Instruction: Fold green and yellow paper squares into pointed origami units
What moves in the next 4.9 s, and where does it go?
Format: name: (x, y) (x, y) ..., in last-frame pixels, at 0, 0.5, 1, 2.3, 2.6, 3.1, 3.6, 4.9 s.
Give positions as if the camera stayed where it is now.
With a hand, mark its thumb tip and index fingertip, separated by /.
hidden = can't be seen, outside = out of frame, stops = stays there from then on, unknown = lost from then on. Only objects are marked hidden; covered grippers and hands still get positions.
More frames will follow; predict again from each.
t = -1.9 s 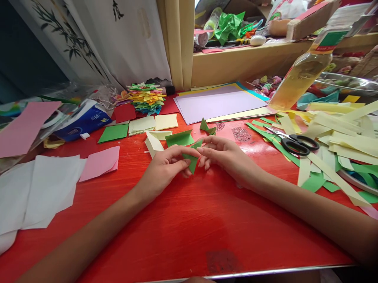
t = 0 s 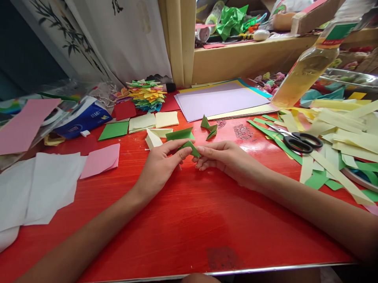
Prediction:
small green origami unit: (191, 149) (192, 149) (191, 150) (192, 163) (192, 162) (211, 127) (205, 143) (205, 143)
green paper square: (180, 134) (180, 134) (180, 134) (180, 134) (180, 134) (180, 134) (182, 137) (188, 130)
left hand: (192, 148)/(194, 140) (192, 150)/(196, 148) (191, 148)/(195, 154) (194, 156)/(189, 164) (193, 156)/(187, 164) (180, 143)/(181, 148) (176, 141)/(176, 133) (174, 137)/(173, 139)
right hand: (200, 148)/(193, 158) (198, 151)/(194, 158) (196, 153)/(195, 161) (196, 163)/(200, 174) (196, 165)/(196, 173) (211, 134)/(212, 144) (208, 133)/(221, 153) (207, 136)/(205, 146)

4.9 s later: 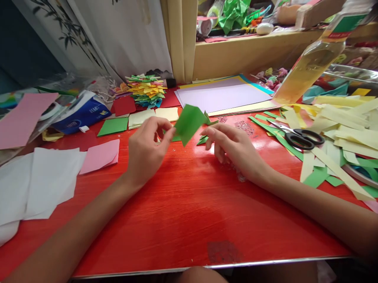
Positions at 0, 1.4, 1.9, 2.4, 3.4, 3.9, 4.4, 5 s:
green paper square: (189, 124) (199, 155) (202, 157) (203, 158) (205, 158) (203, 165) (203, 161) (201, 159)
left hand: (175, 132)/(173, 134) (185, 144)/(185, 144) (190, 161)/(199, 157) (190, 161)/(203, 157) (195, 152)/(200, 145) (195, 147)/(194, 155) (196, 147)/(194, 151) (191, 144)/(189, 148)
right hand: (208, 130)/(206, 141) (205, 139)/(198, 150) (206, 139)/(204, 149) (205, 141)/(207, 150) (201, 146)/(200, 152) (197, 157)/(198, 161) (200, 148)/(198, 153) (208, 137)/(195, 134)

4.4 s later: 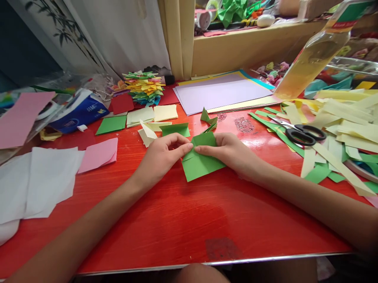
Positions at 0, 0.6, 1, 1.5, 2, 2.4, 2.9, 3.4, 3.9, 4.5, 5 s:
green paper square: (201, 159) (199, 157) (196, 159) (197, 161) (199, 164) (198, 168) (196, 170) (200, 155) (200, 137) (199, 149) (197, 156)
left hand: (194, 144)/(192, 148) (189, 141)/(187, 145) (188, 144)/(187, 145) (191, 144)/(189, 149) (191, 142)/(189, 152) (194, 144)/(190, 154) (194, 146)/(192, 154) (187, 138)/(185, 146) (192, 146)/(186, 151) (191, 143)/(189, 148) (189, 142)/(188, 149)
right hand: (198, 145)/(196, 150) (206, 134)/(192, 131) (199, 141)/(187, 140) (198, 146)/(188, 142) (198, 148)/(187, 141) (197, 151)/(188, 150) (194, 153)/(195, 162) (203, 136)/(203, 144) (200, 139)/(196, 131) (203, 141)/(191, 144) (200, 147)/(186, 139)

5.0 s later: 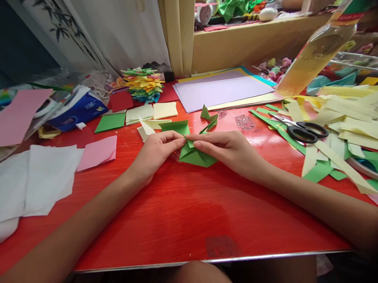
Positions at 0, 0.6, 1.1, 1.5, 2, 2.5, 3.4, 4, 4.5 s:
green paper square: (197, 154) (200, 156) (201, 158) (201, 162) (193, 125) (197, 140) (198, 146) (198, 150) (198, 150)
left hand: (189, 139)/(188, 146) (191, 142)/(189, 151) (192, 140)/(188, 152) (192, 143)/(188, 152) (180, 132)/(179, 135) (193, 142)/(187, 145) (185, 137)/(192, 134) (190, 141)/(195, 138) (191, 141)/(194, 138)
right hand: (200, 144)/(186, 136) (199, 145)/(189, 137) (198, 147)/(189, 141) (197, 149)/(190, 144) (208, 125)/(197, 130) (197, 142)/(199, 149) (208, 131)/(199, 130) (203, 134)/(194, 128) (202, 136)/(194, 140)

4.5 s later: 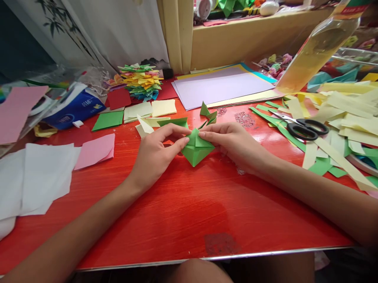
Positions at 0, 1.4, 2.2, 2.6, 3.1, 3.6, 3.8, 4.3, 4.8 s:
green paper square: (197, 148) (202, 148) (193, 138) (193, 139) (186, 133) (192, 147) (188, 148) (190, 146) (192, 140)
left hand: (190, 139)/(193, 135) (191, 140)/(198, 140) (188, 139)/(188, 132) (184, 137)/(188, 132) (175, 124)/(184, 124) (188, 144)/(196, 119) (185, 140)/(188, 119) (191, 143)/(188, 148) (187, 139)/(189, 134)
right hand: (201, 133)/(193, 137) (202, 132)/(199, 139) (199, 133)/(199, 139) (204, 135)/(194, 131) (203, 137)/(192, 136) (196, 139)/(197, 140) (194, 144)/(197, 147) (196, 140)/(194, 145) (201, 136)/(200, 132)

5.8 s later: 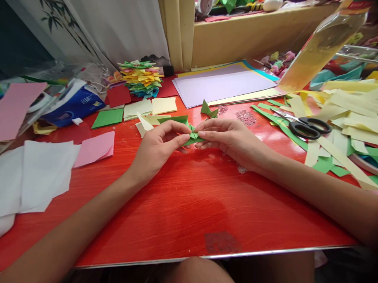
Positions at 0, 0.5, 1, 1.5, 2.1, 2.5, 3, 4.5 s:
left hand: (191, 135)/(193, 133) (191, 136)/(192, 135) (191, 137)/(191, 136) (191, 137)/(191, 136) (192, 142)/(192, 140) (195, 147)/(190, 141) (194, 146)/(185, 140) (199, 146)/(207, 124)
right hand: (201, 133)/(197, 131) (201, 135)/(197, 133) (201, 135)/(198, 134) (201, 135)/(198, 134) (201, 139)/(197, 138) (200, 140)/(198, 132) (200, 139)/(198, 132) (200, 135)/(195, 141)

